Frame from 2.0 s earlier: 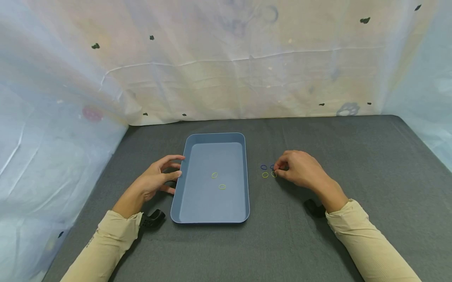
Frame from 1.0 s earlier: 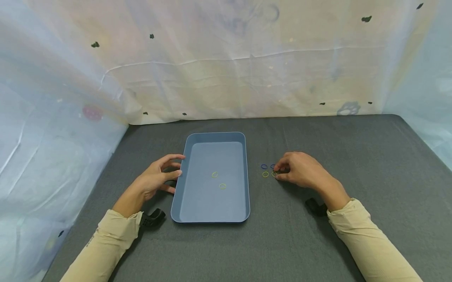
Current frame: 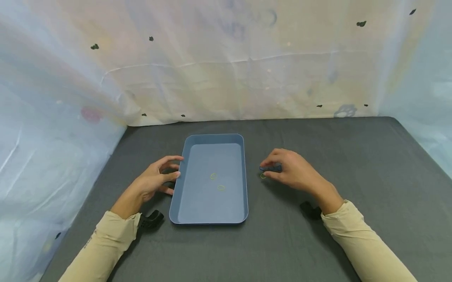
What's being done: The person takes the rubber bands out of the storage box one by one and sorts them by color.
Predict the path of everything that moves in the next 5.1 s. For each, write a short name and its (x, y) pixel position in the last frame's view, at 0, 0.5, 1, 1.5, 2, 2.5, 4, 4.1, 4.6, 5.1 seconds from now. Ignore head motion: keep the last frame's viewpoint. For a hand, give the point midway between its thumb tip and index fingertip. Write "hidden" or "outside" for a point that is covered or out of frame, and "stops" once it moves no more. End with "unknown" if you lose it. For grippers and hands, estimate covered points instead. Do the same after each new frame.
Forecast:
yellow rubber band: (221, 187) (221, 187) (221, 187) (221, 187) (221, 187) (221, 187) (222, 186) (223, 185) (231, 179) (244, 174)
right hand: (260, 174) (246, 173) (230, 179) (220, 186) (219, 188) (219, 189) (223, 188) (223, 187) (232, 183) (245, 177)

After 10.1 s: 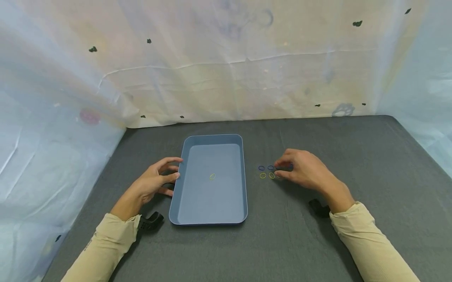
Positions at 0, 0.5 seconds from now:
right hand: (272, 173) (249, 173)

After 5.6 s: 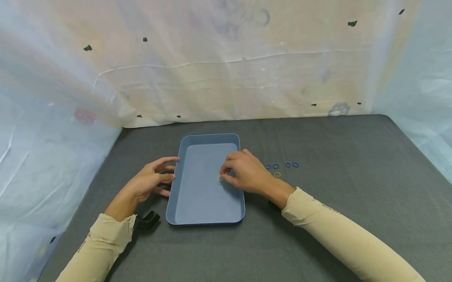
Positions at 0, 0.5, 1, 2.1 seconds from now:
yellow rubber band: (220, 179) (233, 177) (244, 175) (267, 172)
right hand: (219, 178) (231, 177) (241, 176) (266, 172)

